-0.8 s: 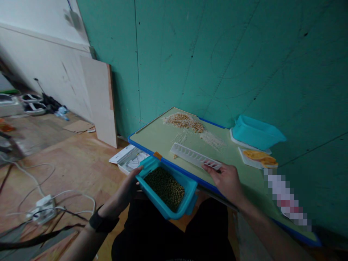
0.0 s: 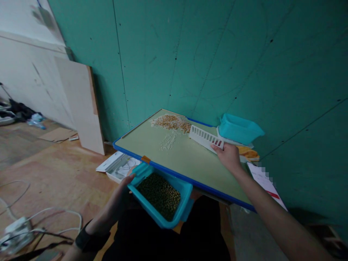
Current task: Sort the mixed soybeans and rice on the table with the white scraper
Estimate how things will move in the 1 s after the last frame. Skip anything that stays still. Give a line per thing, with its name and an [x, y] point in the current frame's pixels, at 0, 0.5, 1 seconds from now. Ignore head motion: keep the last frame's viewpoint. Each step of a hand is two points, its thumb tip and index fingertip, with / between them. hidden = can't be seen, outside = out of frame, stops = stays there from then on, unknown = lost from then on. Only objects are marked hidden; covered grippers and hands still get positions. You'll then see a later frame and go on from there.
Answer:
white slotted scraper: [206, 138] [200, 141] [199, 151]
right hand: [213, 145]/[213, 147] [206, 146]/[206, 148] [206, 157]/[204, 157]

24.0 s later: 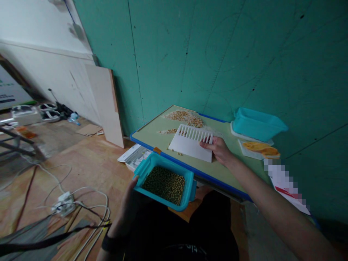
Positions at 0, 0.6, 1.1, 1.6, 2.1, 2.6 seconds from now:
white slotted scraper: [191, 142] [191, 137] [193, 135] [190, 134] [172, 139] [173, 120]
blue plastic tub of beans: [164, 183] [162, 179] [159, 178] [160, 180] [155, 175] [155, 174]
left hand: [141, 176]/[150, 174] [139, 172]/[142, 167] [134, 169]/[140, 168] [134, 169]/[139, 167] [129, 165]/[138, 165] [129, 168]/[131, 162]
right hand: [198, 144]/[201, 142] [196, 138]/[199, 137] [196, 135]/[200, 136] [193, 133]/[196, 134] [175, 140]/[179, 138] [175, 119]/[180, 119]

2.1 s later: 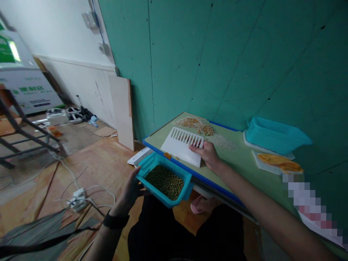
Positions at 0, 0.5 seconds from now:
white slotted scraper: [183, 146] [184, 127]
left hand: [141, 168]/[148, 168] [141, 171]/[142, 165]
right hand: [186, 147]/[190, 145] [186, 126]/[191, 127]

